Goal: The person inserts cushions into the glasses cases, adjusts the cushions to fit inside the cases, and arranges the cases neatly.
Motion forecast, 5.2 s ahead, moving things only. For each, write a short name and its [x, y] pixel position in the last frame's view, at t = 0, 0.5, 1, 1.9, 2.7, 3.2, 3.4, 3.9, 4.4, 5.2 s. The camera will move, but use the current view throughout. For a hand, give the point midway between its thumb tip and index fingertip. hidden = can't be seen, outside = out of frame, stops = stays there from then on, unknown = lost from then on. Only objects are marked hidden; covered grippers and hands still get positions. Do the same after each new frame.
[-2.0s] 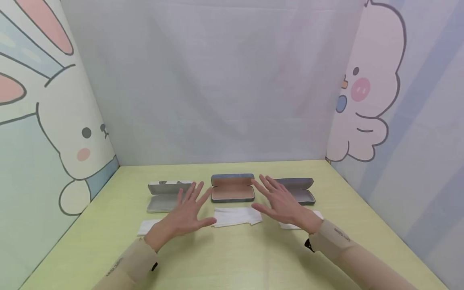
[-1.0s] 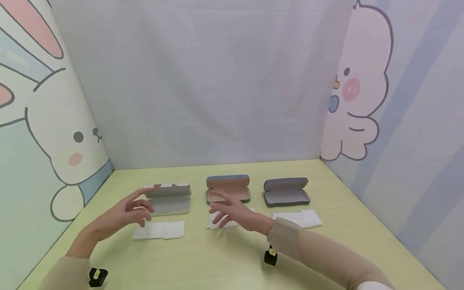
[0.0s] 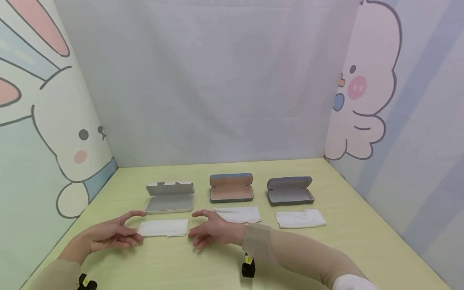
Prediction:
white folded cloth cushion: [163, 228] [163, 228] [162, 229] [161, 228] [166, 205] [169, 202] stops
left hand: [135, 225] [136, 228] [138, 229] [140, 231] [143, 208] [147, 203] [148, 203] [149, 204] [149, 204] [142, 202]
right hand: [188, 227] [183, 229] [181, 228] [181, 229] [185, 208] [186, 204] [186, 204] [186, 204] [187, 205] [190, 198]

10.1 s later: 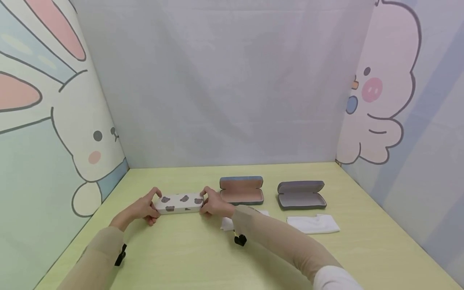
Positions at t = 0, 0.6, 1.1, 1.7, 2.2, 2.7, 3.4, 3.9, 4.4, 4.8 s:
white folded cloth cushion: [228, 225] [228, 225] [228, 225] [228, 225] [228, 225] [248, 219] [249, 220] [247, 220] [245, 203] [243, 196]
left hand: [158, 209] [180, 199] [208, 211] [221, 216] [223, 217] [226, 219] [228, 221] [227, 221] [225, 205] [223, 197]
right hand: [197, 206] [210, 199] [246, 201] [268, 217] [267, 220] [266, 220] [267, 222] [267, 220] [264, 202] [260, 196]

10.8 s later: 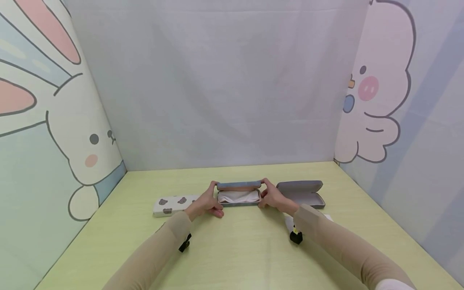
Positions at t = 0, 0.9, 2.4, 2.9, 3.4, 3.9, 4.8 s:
white folded cloth cushion: [290, 223] [290, 223] [290, 223] [290, 223] [290, 223] [311, 224] [311, 224]
left hand: [221, 198] [222, 199] [282, 216] [292, 221] [293, 224] [295, 225] [299, 227]
right hand: [259, 196] [258, 197] [319, 204] [339, 223] [336, 222] [334, 224] [332, 227]

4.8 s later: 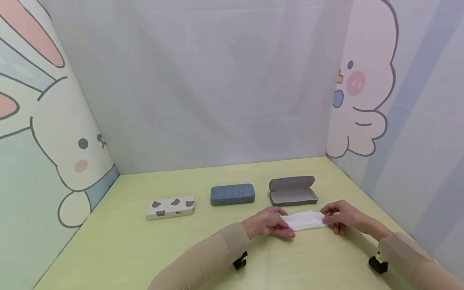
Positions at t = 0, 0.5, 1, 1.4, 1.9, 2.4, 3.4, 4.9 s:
white folded cloth cushion: [304, 220] [305, 218] [299, 202] [295, 195] stops
left hand: [292, 223] [291, 220] [285, 204] [281, 197] [280, 197] [280, 197] [271, 195] [276, 197]
right hand: [324, 222] [325, 218] [320, 202] [314, 195] [312, 195] [311, 195] [316, 188] [316, 192]

